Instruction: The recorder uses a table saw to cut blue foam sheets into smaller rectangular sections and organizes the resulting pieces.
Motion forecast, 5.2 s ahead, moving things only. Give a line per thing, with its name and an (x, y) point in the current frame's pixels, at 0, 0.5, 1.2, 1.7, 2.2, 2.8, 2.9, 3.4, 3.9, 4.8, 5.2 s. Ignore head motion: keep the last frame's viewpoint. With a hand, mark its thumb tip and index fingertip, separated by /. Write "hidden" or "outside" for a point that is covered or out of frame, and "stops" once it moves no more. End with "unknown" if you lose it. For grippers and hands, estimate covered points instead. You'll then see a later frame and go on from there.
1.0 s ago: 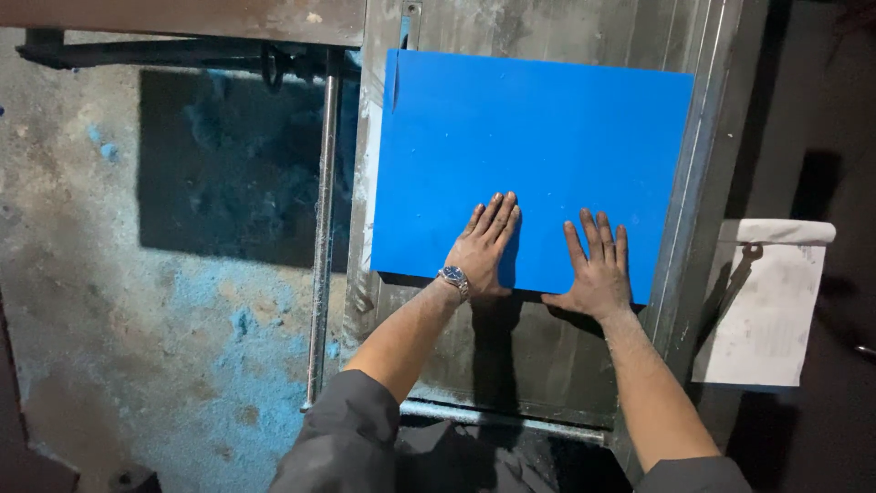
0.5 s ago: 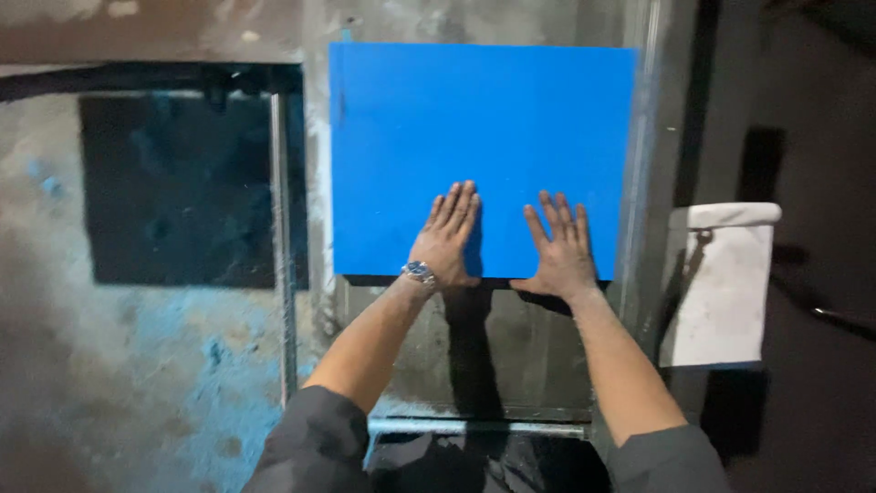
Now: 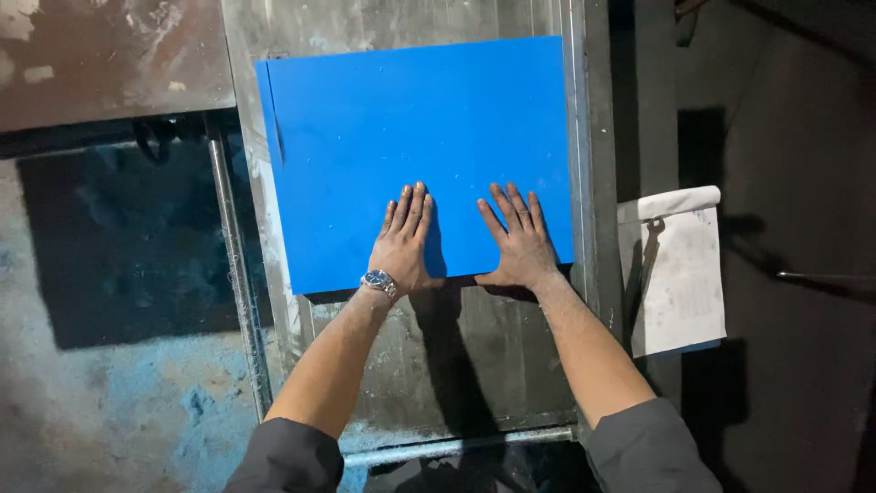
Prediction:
large blue foam sheet: (422, 162) (421, 136) (399, 76) (390, 66) (385, 49) (372, 26) (360, 23) (348, 44) stops
left hand: (440, 282)/(426, 194) (440, 263)/(424, 171) (423, 214)/(408, 116) (426, 202)/(405, 101) (420, 179)/(400, 73) (413, 159)/(392, 49) (408, 159)/(383, 48) (448, 183)/(427, 151) outside outside outside
right hand: (474, 280)/(480, 201) (475, 258)/(479, 177) (469, 213)/(472, 126) (467, 198)/(468, 108) (464, 174)/(462, 81) (452, 157)/(468, 79) (449, 212)/(467, 153) (451, 338)/(458, 304) (453, 370)/(469, 342) outside outside

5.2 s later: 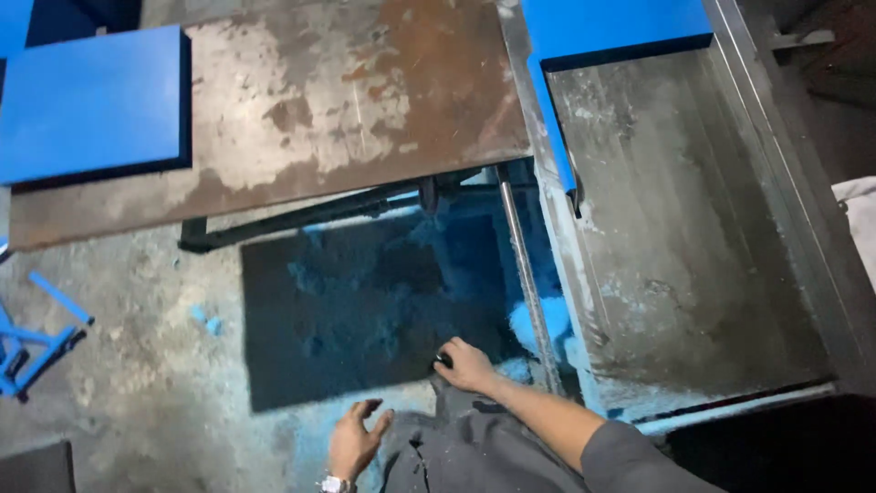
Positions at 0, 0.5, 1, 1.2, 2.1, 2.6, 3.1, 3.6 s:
thin blue foam strip: (552, 126) (552, 126) (552, 126) (521, 175) (213, 146) outside hidden hidden
left hand: (390, 414)/(379, 402) (315, 285)/(308, 278) (316, 224)/(318, 216) (315, 213)/(312, 204) (221, 196)/(222, 216) outside (304, 149)/(312, 165) (366, 77)/(365, 93)
right hand: (436, 362)/(442, 351) (394, 257)/(404, 258) (467, 127)/(490, 126) (498, 120)/(513, 120) (266, 119)/(290, 130) (340, 195)/(364, 204) (405, 198)/(427, 202) (354, 187)/(393, 155)

